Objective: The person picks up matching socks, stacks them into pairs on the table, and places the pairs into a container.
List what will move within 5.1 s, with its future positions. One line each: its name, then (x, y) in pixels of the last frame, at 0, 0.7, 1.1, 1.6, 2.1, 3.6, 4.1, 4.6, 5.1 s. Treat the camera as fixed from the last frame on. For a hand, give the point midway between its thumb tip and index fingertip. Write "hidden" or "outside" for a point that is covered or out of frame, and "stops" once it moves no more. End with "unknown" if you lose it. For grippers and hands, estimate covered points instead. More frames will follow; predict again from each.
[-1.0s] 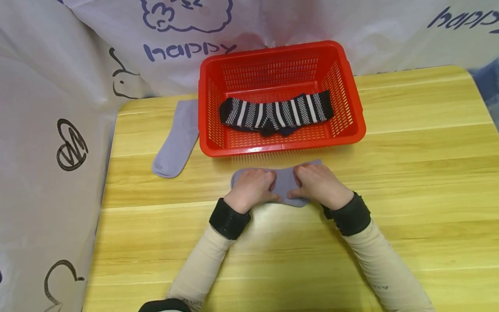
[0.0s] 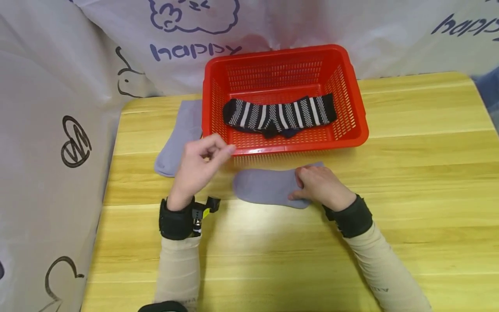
light purple sock: (182, 136) (182, 136) (182, 136) (185, 140) (185, 139) (176, 150) (203, 177) (268, 211) (294, 235)
left hand: (230, 155) (174, 143) (169, 151) (169, 156) (170, 151) (159, 134) (182, 158) (252, 195) (282, 218)
right hand: (292, 192) (293, 192) (293, 191) (292, 186) (291, 184) (289, 181) (281, 175) (275, 166) (282, 206)

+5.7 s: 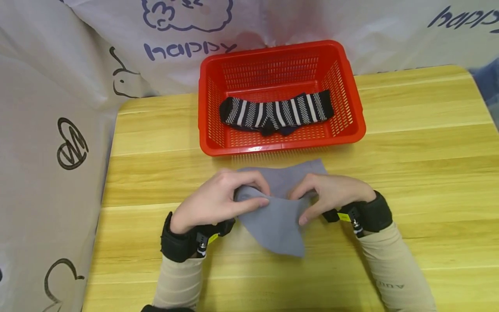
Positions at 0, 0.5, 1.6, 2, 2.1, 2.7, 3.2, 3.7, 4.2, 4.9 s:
light purple sock: (277, 223) (281, 205) (288, 203) (283, 193) (283, 191) (282, 187) stops
left hand: (264, 199) (254, 183) (258, 188) (254, 179) (254, 177) (250, 171) (247, 166) (245, 169) (240, 172) (238, 174)
right hand: (293, 218) (303, 203) (296, 200) (293, 187) (293, 184) (299, 175) (303, 171) (308, 171) (310, 168) (313, 169)

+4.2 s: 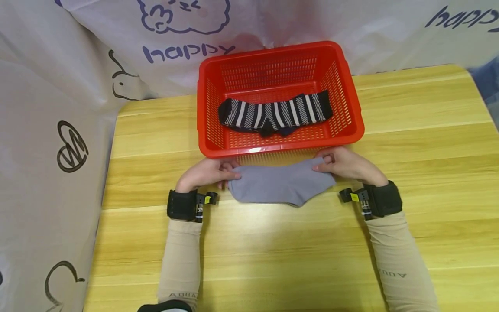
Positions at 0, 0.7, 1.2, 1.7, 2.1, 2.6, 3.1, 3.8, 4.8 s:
left hand: (240, 173) (238, 175) (236, 175) (235, 175) (235, 175) (242, 185) (271, 177) (264, 175) (255, 174)
right hand: (309, 168) (312, 170) (316, 172) (316, 172) (317, 171) (313, 174) (293, 174) (300, 169) (304, 168)

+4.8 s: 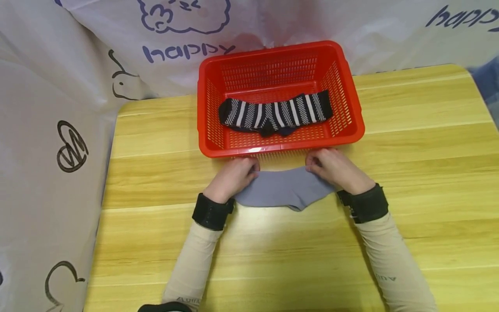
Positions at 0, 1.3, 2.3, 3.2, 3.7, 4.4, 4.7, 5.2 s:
left hand: (256, 174) (253, 169) (273, 195) (260, 186) (257, 182) (279, 189) (278, 190) (264, 186)
right hand: (304, 168) (316, 169) (305, 177) (300, 186) (300, 187) (288, 191) (300, 191) (307, 191)

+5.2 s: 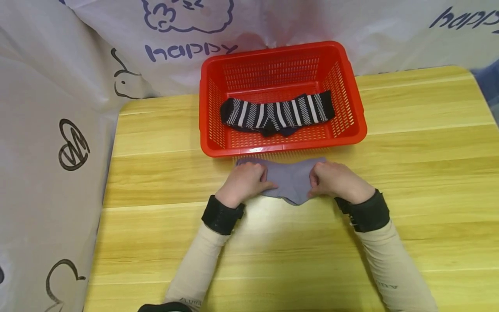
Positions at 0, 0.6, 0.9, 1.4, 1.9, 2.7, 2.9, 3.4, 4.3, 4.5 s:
light purple sock: (284, 180) (282, 180) (284, 181) (285, 180) (286, 181) (287, 181) (287, 180) (286, 185) (287, 193) (289, 192)
left hand: (266, 186) (258, 183) (273, 178) (282, 179) (282, 182) (281, 179) (279, 174) (278, 174) (271, 181) (267, 181)
right hand: (308, 192) (300, 180) (290, 172) (287, 176) (287, 179) (285, 182) (284, 177) (289, 173) (297, 180) (305, 180)

